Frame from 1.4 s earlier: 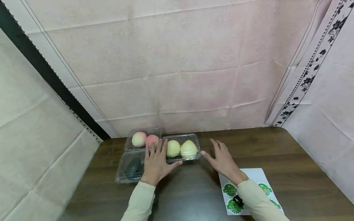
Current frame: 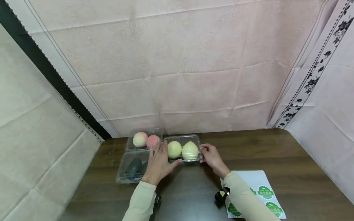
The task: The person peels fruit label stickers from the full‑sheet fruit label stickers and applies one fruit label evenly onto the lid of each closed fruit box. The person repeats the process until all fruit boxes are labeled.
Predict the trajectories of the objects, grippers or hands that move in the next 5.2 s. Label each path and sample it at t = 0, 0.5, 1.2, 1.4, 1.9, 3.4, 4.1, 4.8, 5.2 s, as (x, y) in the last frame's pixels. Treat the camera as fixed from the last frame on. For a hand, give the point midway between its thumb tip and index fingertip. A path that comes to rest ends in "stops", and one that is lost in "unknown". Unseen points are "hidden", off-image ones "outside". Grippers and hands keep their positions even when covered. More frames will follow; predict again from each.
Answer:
clear plastic box of yellow pears: (183, 149) (185, 151) (189, 152) (190, 152) (192, 153) (194, 155) (195, 159) (195, 162) (195, 162)
left hand: (172, 150) (175, 152) (177, 150) (174, 150) (172, 151) (173, 162) (174, 167) (174, 171) (173, 172)
right hand: (199, 148) (202, 149) (207, 151) (208, 150) (210, 151) (214, 157) (215, 163) (216, 167) (215, 168)

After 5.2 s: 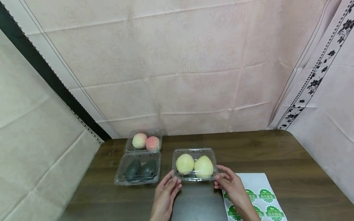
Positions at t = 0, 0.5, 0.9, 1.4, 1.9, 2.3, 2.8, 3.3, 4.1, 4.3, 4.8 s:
clear plastic box of yellow pears: (194, 165) (194, 166) (194, 167) (193, 172) (192, 174) (190, 176) stops
white sheet of green fruit labels: (253, 197) (253, 197) (253, 197) (253, 197) (253, 197) (253, 197) (253, 197) (252, 197) (248, 191) (248, 190) (240, 184)
round green fruit label sticker: (227, 196) (227, 196) (227, 196) (227, 196) (227, 196) (227, 196) (227, 196) (227, 196) (232, 183) (231, 181) (224, 176)
left hand: (173, 174) (173, 176) (172, 177) (172, 183) (172, 186) (169, 188) (170, 190) (170, 191) (177, 210) (183, 204) (198, 180)
right hand: (215, 170) (215, 172) (215, 174) (215, 178) (214, 181) (229, 182) (240, 190) (238, 197) (240, 186) (240, 183) (232, 179)

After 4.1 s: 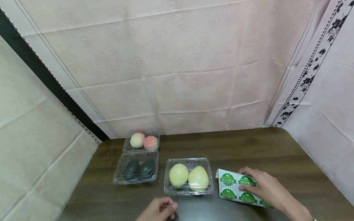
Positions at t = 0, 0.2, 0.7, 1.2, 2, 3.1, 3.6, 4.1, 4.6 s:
white sheet of green fruit labels: (244, 187) (244, 186) (236, 180) (222, 182) (218, 184) (217, 179) (218, 180) (218, 183) (213, 180)
round green fruit label sticker: (228, 179) (227, 177) (219, 172) (206, 177) (201, 174) (201, 172) (201, 176) (202, 172) (199, 169)
left hand: (175, 208) (180, 201) (195, 177) (206, 173) (204, 172) (204, 171) (204, 175) (204, 172) (203, 169)
right hand: (236, 182) (236, 179) (228, 175) (217, 178) (209, 177) (208, 175) (209, 177) (210, 176) (211, 170)

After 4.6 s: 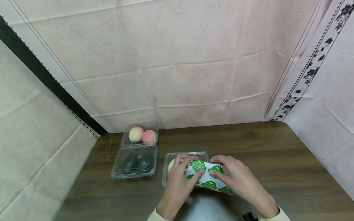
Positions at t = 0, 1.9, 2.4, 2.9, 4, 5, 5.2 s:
white sheet of green fruit labels: (211, 176) (228, 172) (231, 174) (233, 175) (232, 173) (240, 167) (244, 168)
round green fruit label sticker: (197, 166) (205, 160) hidden hidden (204, 175) (204, 166) (203, 165)
left hand: (201, 165) (204, 164) (208, 170) (209, 171) (204, 173) (196, 167) (194, 165)

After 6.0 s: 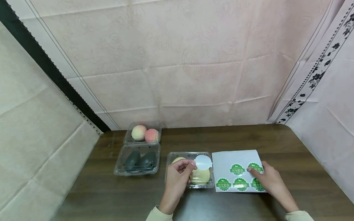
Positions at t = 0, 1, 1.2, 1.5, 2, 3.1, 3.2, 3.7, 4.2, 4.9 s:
round green fruit label sticker: (203, 162) (202, 162) (204, 159) (201, 155) (203, 154) (199, 164) (198, 164) (193, 160) (191, 164) (190, 165)
left hand: (194, 163) (197, 165) (197, 165) (199, 164) (202, 166) (189, 165) (188, 165) (183, 162) (182, 165) (180, 166)
right hand: (252, 165) (204, 172) (201, 169) (201, 167) (203, 165) (208, 171) (206, 170) (203, 163) (199, 165) (196, 166)

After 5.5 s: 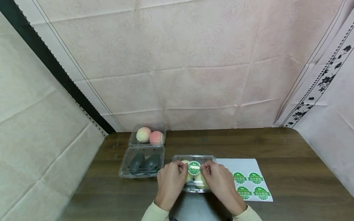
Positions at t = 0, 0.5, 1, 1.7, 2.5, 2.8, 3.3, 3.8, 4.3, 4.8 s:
left hand: (185, 168) (185, 168) (185, 169) (189, 169) (184, 158) (183, 157) (184, 156) (177, 156) (183, 165) (193, 189)
right hand: (201, 169) (201, 169) (201, 169) (199, 167) (202, 159) (202, 159) (202, 158) (211, 155) (205, 167) (196, 185)

